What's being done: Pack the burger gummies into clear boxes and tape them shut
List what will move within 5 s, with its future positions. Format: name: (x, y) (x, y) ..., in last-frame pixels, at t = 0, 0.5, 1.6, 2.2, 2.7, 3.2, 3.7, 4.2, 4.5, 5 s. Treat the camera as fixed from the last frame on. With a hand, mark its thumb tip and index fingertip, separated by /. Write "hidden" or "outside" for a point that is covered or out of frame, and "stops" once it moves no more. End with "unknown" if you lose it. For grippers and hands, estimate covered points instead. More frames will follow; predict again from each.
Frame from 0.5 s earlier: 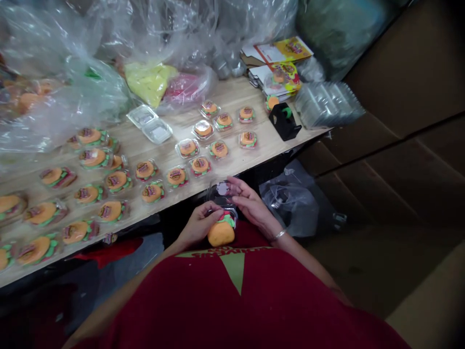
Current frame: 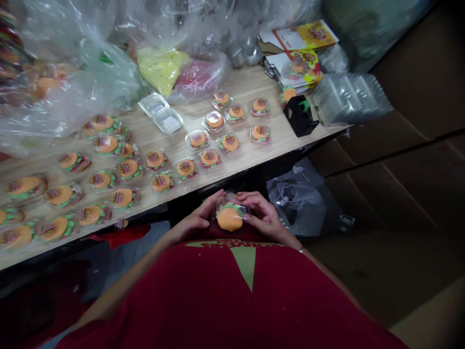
burger gummy in clear box: (230, 217) (226, 215) (230, 197) (241, 206) (240, 223) (244, 229) (251, 216) (242, 227) (243, 231) (242, 231)
left hand: (213, 222)/(225, 194) (212, 222)/(221, 203) (224, 208)/(233, 207) (236, 237)/(250, 244) (237, 206)/(236, 208) (245, 211)/(241, 216) (239, 210)/(238, 206) (232, 213)/(231, 216) (233, 219)/(232, 221) (233, 216)/(231, 220)
right hand: (245, 217)/(242, 207) (237, 228)/(233, 210) (247, 193)/(243, 201) (252, 196)/(252, 204) (250, 210)/(249, 218) (251, 218)/(248, 218) (265, 208)/(264, 210) (257, 221)/(251, 216) (253, 217)/(255, 224) (252, 218)/(251, 221)

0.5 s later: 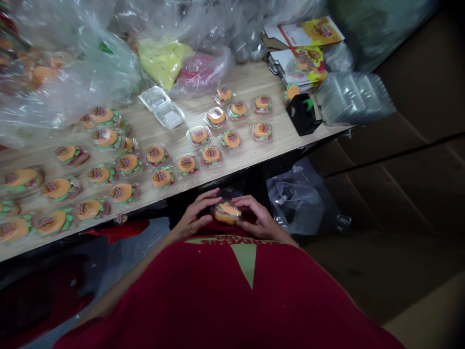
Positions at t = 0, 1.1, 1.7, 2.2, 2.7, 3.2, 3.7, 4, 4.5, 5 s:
burger gummy in clear box: (227, 212) (232, 195) (243, 203) (242, 220) (246, 226) (253, 214) (244, 224) (245, 229) (243, 229) (242, 222)
left hand: (214, 219)/(223, 200) (226, 206)/(235, 204) (237, 234)/(252, 242) (239, 204)/(238, 205) (247, 208)/(243, 213) (241, 208)/(240, 204) (234, 211)/(233, 213) (235, 216)/(233, 218) (235, 214)/(232, 218) (233, 213)/(223, 216)
right hand: (239, 226)/(234, 208) (249, 191)/(245, 198) (254, 194)/(254, 202) (252, 208)/(251, 216) (253, 216)/(249, 216) (267, 206)/(266, 209) (259, 219)/(253, 213) (255, 215)/(256, 222) (254, 216)/(252, 219) (253, 208)/(253, 212)

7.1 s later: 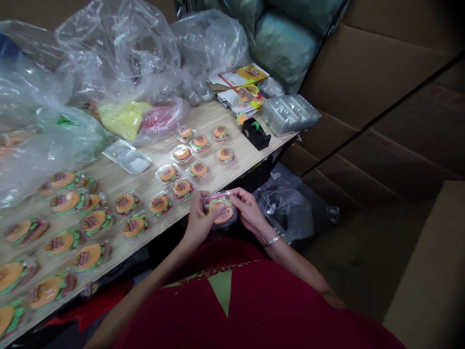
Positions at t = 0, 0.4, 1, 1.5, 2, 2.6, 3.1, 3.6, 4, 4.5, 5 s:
burger gummy in clear box: (221, 210) (223, 207) (221, 202) (219, 191) (199, 189) (193, 191) (189, 191) (209, 248) (210, 261) (212, 250) (219, 237)
left hand: (218, 201)/(212, 201) (223, 202)/(213, 197) (222, 196)/(213, 192) (218, 180)/(211, 180) (194, 177)/(186, 178) (183, 182)/(176, 185) (181, 184)/(173, 190) (191, 241)/(191, 245) (197, 257)/(195, 258) (213, 234)/(208, 235) (206, 234)/(202, 236)
right hand: (228, 197)/(227, 196) (230, 195)/(230, 195) (263, 130)/(267, 132) (267, 138)/(266, 141) (245, 158)/(247, 166) (203, 203)/(209, 211) (201, 205)/(202, 209) (224, 237)/(230, 248) (220, 249)/(218, 252) (210, 234)/(217, 236) (230, 228)/(232, 227)

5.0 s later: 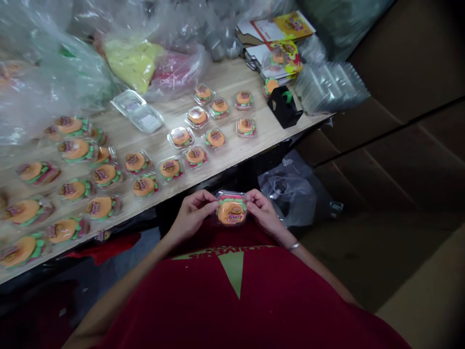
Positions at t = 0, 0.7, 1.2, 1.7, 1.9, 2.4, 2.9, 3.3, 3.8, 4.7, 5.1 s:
burger gummy in clear box: (232, 210) (225, 232) (225, 234) (222, 225) (223, 221) (226, 225) (215, 219) (221, 228) (220, 230) (236, 208) (240, 207)
left hand: (219, 205)/(215, 207) (219, 217)/(221, 220) (220, 217)/(214, 223) (220, 204)/(212, 208) (218, 203)/(212, 209) (211, 236)/(215, 216) (212, 209)/(211, 201) (215, 219)/(215, 217) (216, 218)/(216, 220) (238, 190)/(238, 196) (243, 195)/(244, 197)
right hand: (246, 203)/(245, 203) (232, 218)/(227, 219) (234, 221)/(232, 221) (231, 207)/(229, 208) (232, 208)/(229, 208) (237, 212)/(234, 211) (232, 218)/(231, 208) (217, 215)/(216, 214) (219, 217)/(221, 220) (296, 103)/(294, 108) (297, 111)/(296, 119)

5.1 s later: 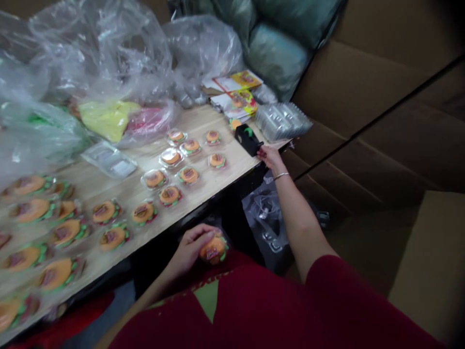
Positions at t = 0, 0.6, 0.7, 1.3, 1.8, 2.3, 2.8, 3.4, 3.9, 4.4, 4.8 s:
burger gummy in clear box: (214, 248) (210, 253) (208, 250) (214, 257) (212, 259) (209, 259) (211, 262) (210, 261) (211, 252) (216, 260) (217, 266)
left hand: (215, 234)/(218, 235) (211, 236)/(213, 236) (209, 235)/(211, 236) (215, 240)/(214, 239) (211, 240)/(212, 241) (206, 241)/(209, 243) (209, 245)/(212, 246) (209, 241)/(208, 247) (196, 248)/(198, 245) (202, 257)/(205, 255) (206, 263)/(206, 262)
right hand: (259, 145)/(260, 150) (251, 153)/(252, 162) (240, 173)/(243, 180) (213, 239)/(220, 236) (220, 239)/(227, 236) (220, 230)/(222, 226) (215, 242)/(218, 245) (208, 238)/(214, 242) (221, 229)/(224, 237) (220, 245)/(223, 249) (220, 248)/(226, 253)

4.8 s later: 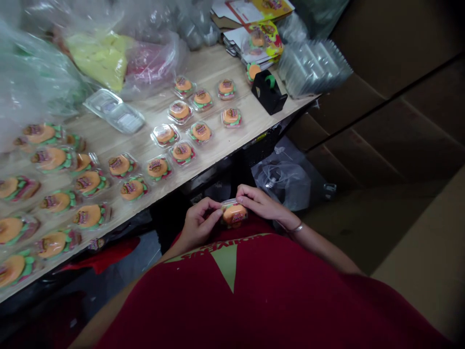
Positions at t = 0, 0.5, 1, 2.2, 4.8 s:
burger gummy in clear box: (234, 214) (211, 201) (210, 212) (227, 207) (205, 149)
burger gummy in clear box: (254, 72) (254, 72) (254, 72) (254, 72) (230, 80)
left hand: (223, 212)/(223, 211) (218, 189)/(217, 187) (198, 201)/(201, 198) (213, 205)/(215, 200) (209, 156)/(195, 139)
right hand: (237, 199)/(241, 204) (212, 188)/(218, 191) (221, 202)/(227, 207) (233, 189)/(236, 193) (231, 85)/(237, 67)

